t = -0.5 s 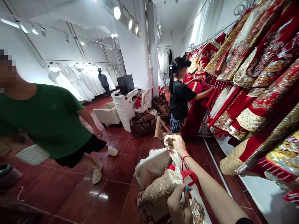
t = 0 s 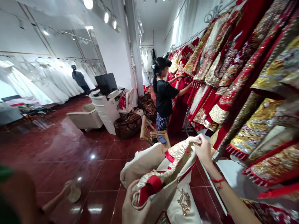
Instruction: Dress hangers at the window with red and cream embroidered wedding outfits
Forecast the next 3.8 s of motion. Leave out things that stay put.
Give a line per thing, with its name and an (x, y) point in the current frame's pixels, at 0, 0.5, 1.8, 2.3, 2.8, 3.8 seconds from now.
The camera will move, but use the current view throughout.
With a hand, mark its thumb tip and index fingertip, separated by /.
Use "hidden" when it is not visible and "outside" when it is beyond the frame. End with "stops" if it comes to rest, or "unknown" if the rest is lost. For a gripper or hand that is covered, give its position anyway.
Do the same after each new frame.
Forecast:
cream embroidered skirt with red trim: (168, 187) outside hidden hidden hidden hidden
left hand: (150, 193)/(141, 181) (183, 194)/(177, 185) unknown

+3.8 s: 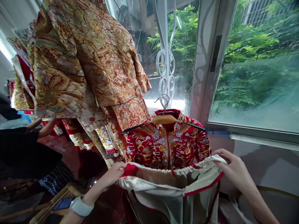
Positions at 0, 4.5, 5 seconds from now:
cream embroidered skirt with red trim: (172, 193) (161, 164) (163, 170)
left hand: (128, 173)/(130, 177) (141, 125)/(148, 126) (155, 128)/(157, 130)
right hand: (215, 160)/(213, 158) (163, 116)/(163, 116) (170, 122)/(169, 116)

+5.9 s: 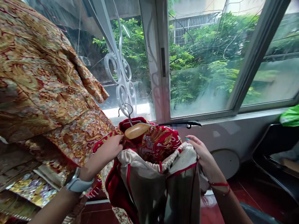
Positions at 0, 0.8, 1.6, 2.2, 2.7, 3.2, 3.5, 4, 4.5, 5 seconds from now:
cream embroidered skirt with red trim: (156, 187) (162, 174) (159, 166) (151, 179) (149, 181) (154, 179) (154, 178) (153, 175) (155, 179) (151, 182)
left hand: (121, 146)/(127, 145) (128, 141)/(130, 140) (129, 138)/(131, 136) (127, 140)/(131, 138) (126, 138)/(127, 138) (127, 139)/(129, 138) (127, 139)/(130, 138) (125, 139)/(126, 137) (125, 138)/(127, 139) (117, 171)/(105, 150)
right hand: (186, 141)/(187, 138) (184, 109)/(187, 97) (177, 97)/(174, 92) (160, 126)/(152, 122) (170, 132)/(164, 127) (178, 119)/(178, 121) (168, 110)/(171, 112) (193, 120)/(190, 124) (175, 132)/(167, 119) (173, 126)/(162, 125)

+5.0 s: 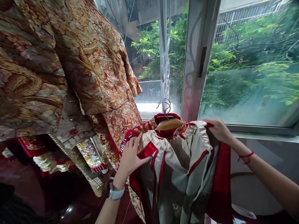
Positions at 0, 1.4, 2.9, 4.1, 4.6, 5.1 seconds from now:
cream embroidered skirt with red trim: (180, 174) (180, 191) (177, 185) (190, 200) (189, 193) (181, 186)
left hand: (147, 155)/(141, 134) (145, 144)/(139, 131) (148, 140)/(152, 140) (201, 222)/outside (190, 215)/(189, 216) (132, 155)/(134, 154)
right hand: (208, 127)/(195, 124) (203, 140)/(200, 121) (184, 155)/(187, 153) (163, 159)/(167, 165) (160, 149)/(167, 150) (161, 149)/(167, 150)

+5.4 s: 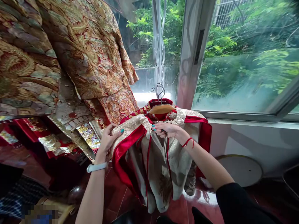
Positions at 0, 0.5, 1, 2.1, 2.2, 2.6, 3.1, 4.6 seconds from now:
cream embroidered skirt with red trim: (161, 159) (160, 160) (161, 155) (160, 153) (159, 153) (159, 156) (159, 156) (163, 156)
left hand: (123, 130)/(120, 128) (122, 135)/(120, 128) (163, 159)/(165, 159) unknown
right hand: (152, 128)/(158, 129) (149, 133)/(155, 134) (165, 150)/(161, 143) (176, 152)/(174, 151) (177, 155)/(174, 154) (176, 160)/(175, 157) (174, 162)/(173, 159) (170, 140)/(169, 147)

